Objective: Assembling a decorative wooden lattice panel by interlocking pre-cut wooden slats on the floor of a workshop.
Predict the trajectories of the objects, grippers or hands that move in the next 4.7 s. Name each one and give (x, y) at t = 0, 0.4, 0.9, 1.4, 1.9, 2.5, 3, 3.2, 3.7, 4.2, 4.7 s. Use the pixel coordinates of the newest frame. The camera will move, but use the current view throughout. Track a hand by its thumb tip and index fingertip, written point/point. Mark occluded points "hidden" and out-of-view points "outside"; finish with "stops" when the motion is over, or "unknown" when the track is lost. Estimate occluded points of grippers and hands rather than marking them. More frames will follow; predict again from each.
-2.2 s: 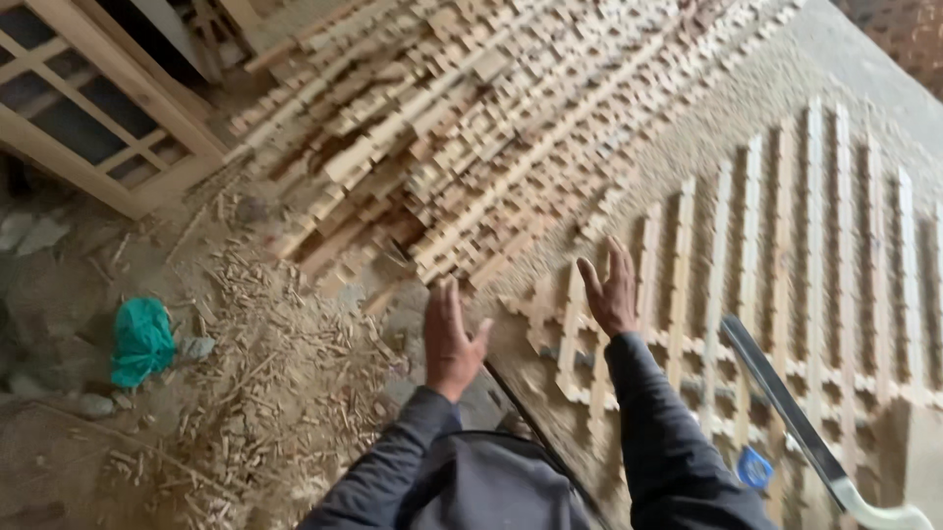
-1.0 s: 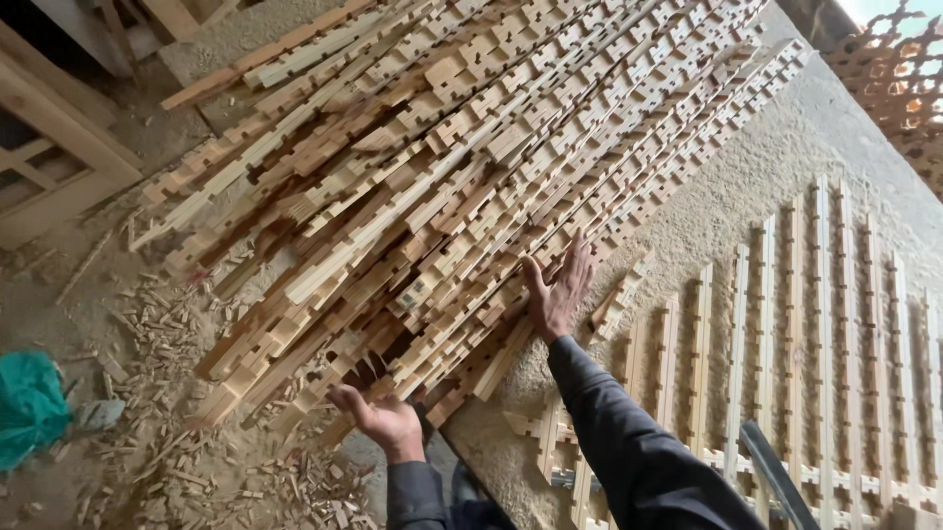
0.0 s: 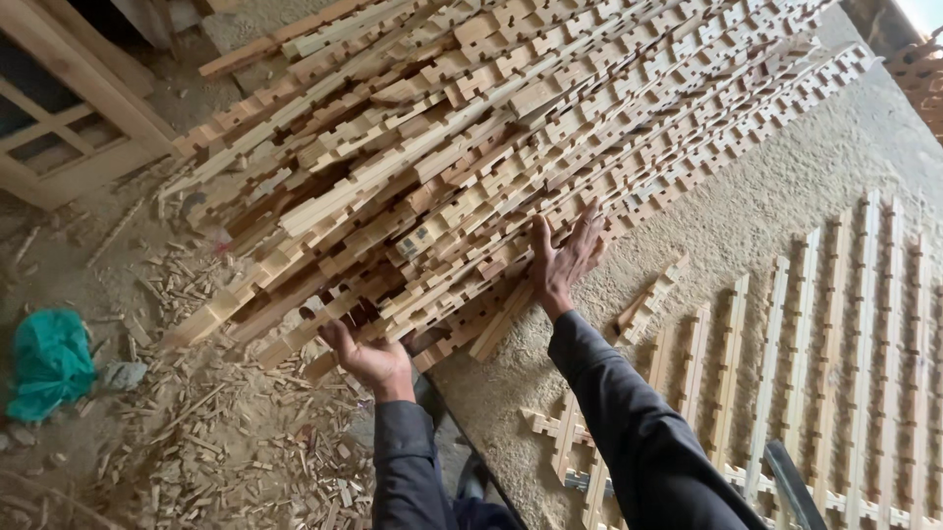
pile of notched wooden slats: (494, 147) (506, 133) (522, 176) outside stops
short notched wooden piece: (651, 299) (651, 299) (651, 299) (696, 310) (652, 285) stops
wooden lattice panel: (810, 405) (810, 405) (810, 405) (810, 405) (810, 405) (800, 490) (786, 498) (781, 478) (791, 472) (766, 449) (777, 453)
left hand: (335, 328)/(330, 325) (323, 299)/(311, 297) (320, 299)/(318, 289) (334, 465)/(320, 453) (430, 451)/(393, 423) (631, 513)/(661, 464) (627, 528)/(676, 467) (622, 521)/(669, 450) (630, 529)/(658, 446) (588, 475)/(621, 398) (591, 486)/(628, 411)
right hand: (541, 219)/(604, 202) (533, 200)/(597, 189) (524, 195)/(584, 186) (640, 291)/(695, 290) (611, 279)/(650, 261) outside outside outside outside outside outside

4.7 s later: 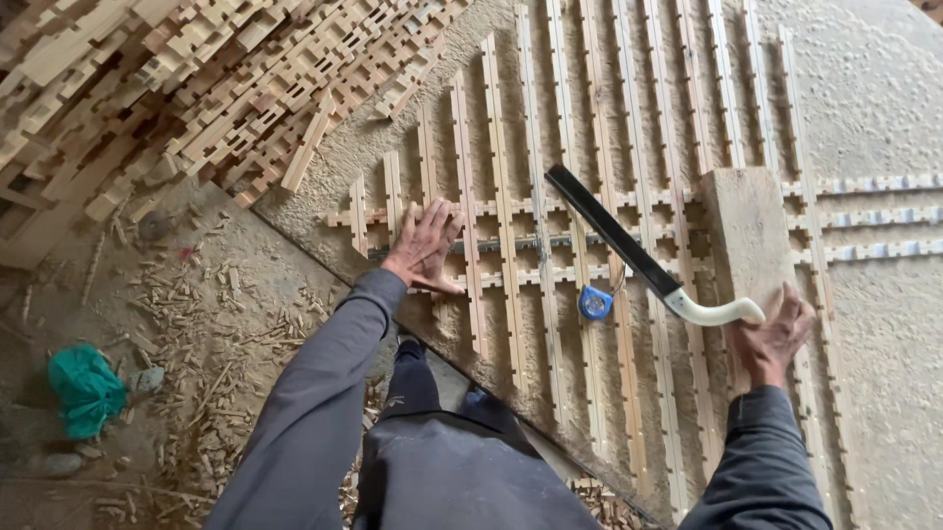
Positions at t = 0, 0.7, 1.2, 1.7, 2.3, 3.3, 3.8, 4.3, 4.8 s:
wooden lattice panel: (626, 221) (620, 216) (621, 212) (605, 211) (612, 194) stops
hand saw with white handle: (638, 258) (638, 258) (638, 258) (638, 258) (638, 258) (483, 232) (456, 231) stops
left hand: (458, 292)/(459, 214) (455, 288)/(459, 209) (454, 289)/(458, 210) (444, 268)/(453, 203) (413, 413)/(367, 372) (222, 205)/(183, 170) (59, 123)/(24, 124) (12, 115)/outside outside
right hand: (738, 312)/(787, 282) (727, 310)/(787, 287) (718, 315)/(773, 296) (707, 325)/(782, 294) (641, 349)/(684, 328) (478, 284)/(503, 284) (451, 288)/(485, 253) (459, 292)/(491, 255) (459, 290)/(491, 255)

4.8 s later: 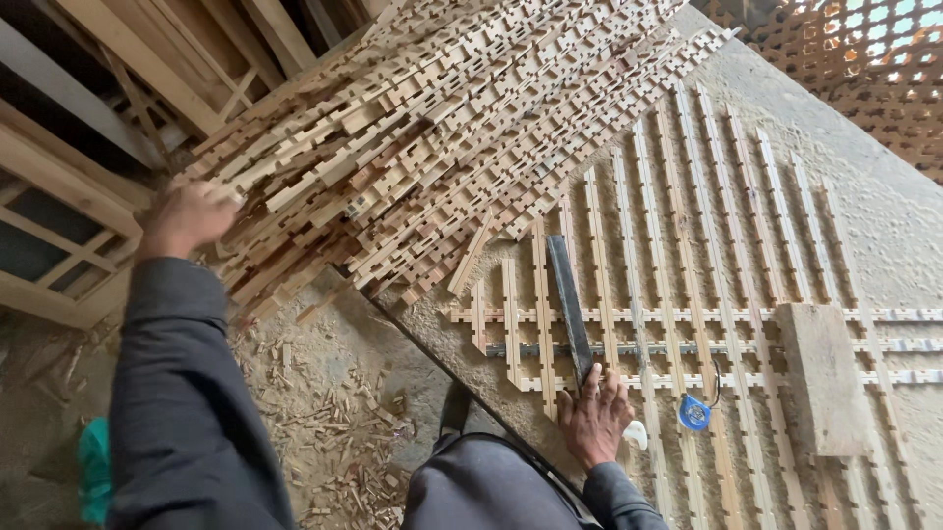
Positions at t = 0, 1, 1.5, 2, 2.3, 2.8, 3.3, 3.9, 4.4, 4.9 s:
thick rectangular wooden block: (825, 378) (825, 378) (825, 378) (820, 376) (824, 376) (755, 456) (783, 477) stops
long notched wooden slat: (398, 81) (354, 68) (522, 172) (629, 260) (696, 294) (701, 304) (673, 251) (680, 242) (785, 509) (838, 383)
left hand: (231, 197)/(211, 194) (199, 206)/(192, 203) (425, 379)/(421, 382) (576, 464)/(580, 455) (662, 493)/(672, 518) (691, 446)/(698, 445) (640, 435)/(651, 444) (563, 427)/(567, 420) (353, 315)/(362, 309) (518, 412)/(520, 380)
right hand: (565, 398)/(598, 367) (563, 396)/(595, 366) (712, 389)/(747, 401) (796, 422)/(849, 406) (798, 420)/(866, 400) (707, 504)/(772, 496) (593, 458)/(604, 426) (641, 387)/(713, 355) outside outside

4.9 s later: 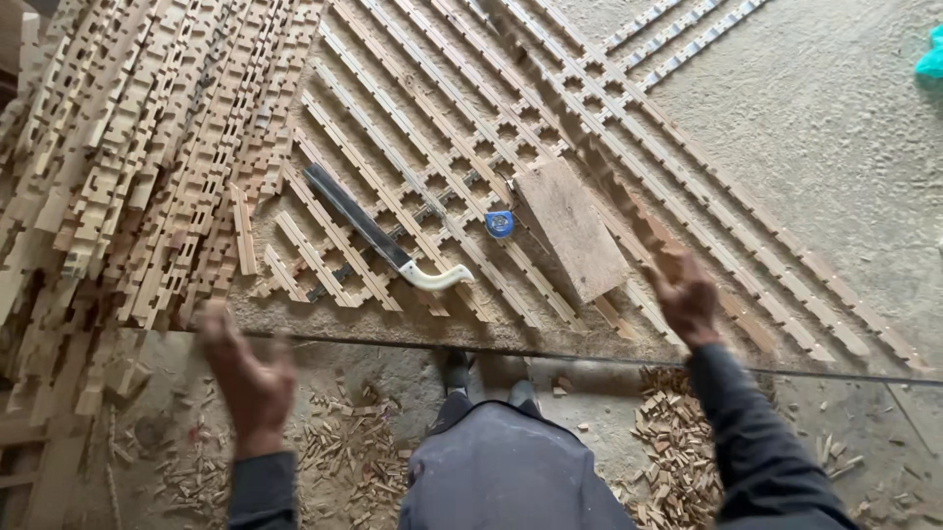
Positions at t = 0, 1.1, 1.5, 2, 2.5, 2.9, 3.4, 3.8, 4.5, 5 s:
hand saw with white handle: (379, 238) (383, 236) (410, 195) (695, 397) (641, 383) (589, 302) (604, 246) (581, 332) (610, 279) (617, 311)
long notched wooden slat: (575, 125) (552, 140) (552, 140) (552, 140) (509, 105) (497, 93) (500, 97) (510, 109) (505, 120) (504, 108)
left hand: (281, 325)/(218, 299) (366, 492)/(336, 477) (405, 368)/(407, 352) (593, 298)/(639, 300) (560, 254)/(596, 259) (586, 230)/(573, 201) (566, 229)/(569, 196) (553, 236)/(563, 192) (549, 234)/(553, 194) (573, 228)/(560, 196)
right hand: (645, 265)/(662, 256) (425, 294)/(414, 264) (446, 285)/(462, 259) (638, 472)/(644, 460) (595, 454)/(615, 426) (551, 368)/(561, 347) (570, 313)/(571, 302) (556, 409)/(560, 388) (589, 330)/(590, 315) (586, 388)/(599, 358)

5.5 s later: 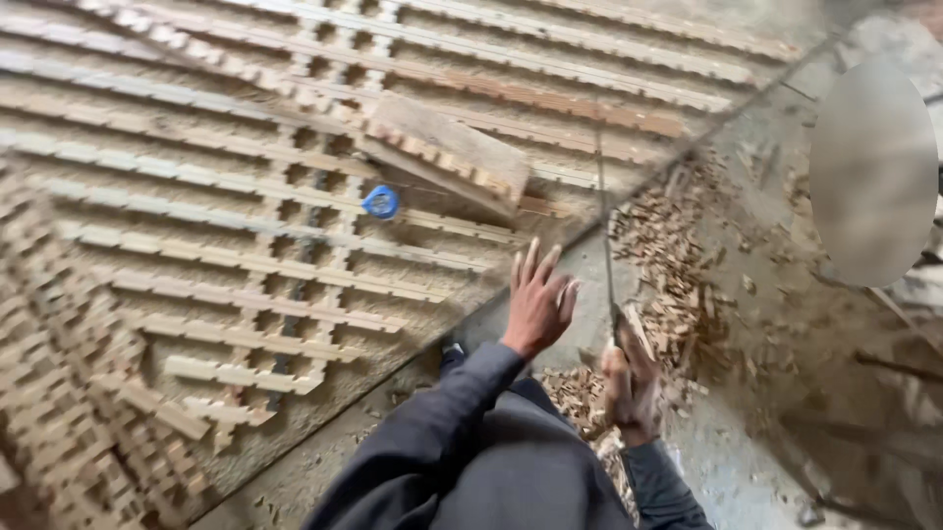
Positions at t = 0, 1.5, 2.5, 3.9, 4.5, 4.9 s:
hand saw with white handle: (609, 258) (345, 250) stops
long notched wooden slat: (265, 81) (205, 102) (560, 50) outside (482, 15) (462, 13)
left hand: (573, 283)/(567, 279) (343, 307)/(319, 311) (334, 233)/(277, 222) (594, 236)/(540, 236) (598, 251)/(545, 256) (589, 270)/(537, 283)
right hand: (610, 350)/(613, 319) (543, 166)/(545, 136) (777, 146)/(801, 140) (655, 34)/(660, 16) (610, 51)/(615, 35) (603, 48)/(611, 40)

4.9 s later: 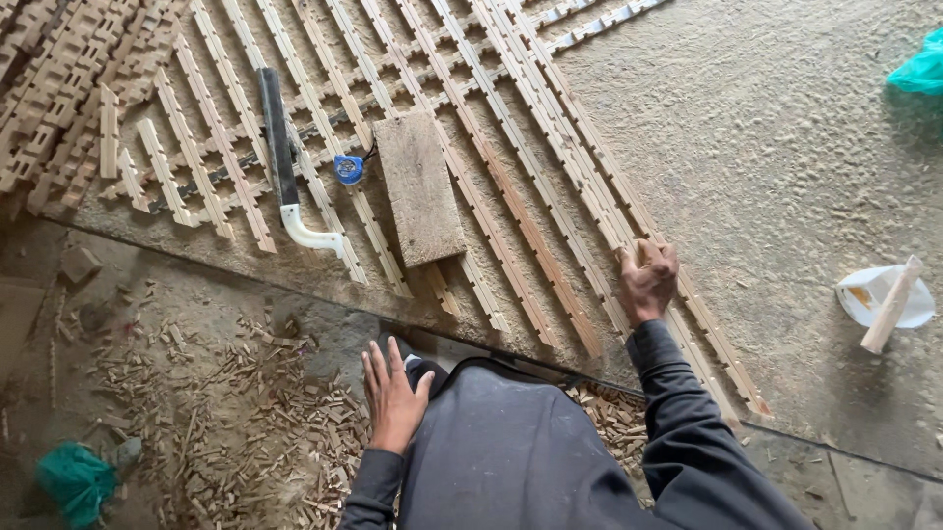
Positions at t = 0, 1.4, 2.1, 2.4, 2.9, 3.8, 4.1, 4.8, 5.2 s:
hand saw with white handle: (283, 169) (283, 169) (283, 169) (283, 169) (283, 169) (283, 169) (283, 169) (257, 165) (241, 157)
long notched wooden slat: (560, 132) (627, 180) (613, 176) (641, 188) (656, 223) (530, 176) (397, 128) (302, 108) (302, 108)
left hand: (431, 373)/(387, 337) (430, 378)/(392, 336) (433, 377)/(392, 336) (427, 378)/(391, 337) (441, 376)/(409, 330) (447, 381)/(407, 341) (418, 392)/(373, 357) (270, 352)/(239, 310) (243, 339)/(218, 306)
right hand: (627, 252)/(637, 253) (677, 280)/(694, 272) (665, 265)/(680, 258) (659, 283)/(690, 275) (770, 428)/(789, 410) (617, 381)/(608, 377) (471, 278)/(469, 286) (302, 252)/(301, 230) (280, 222)/(268, 206)

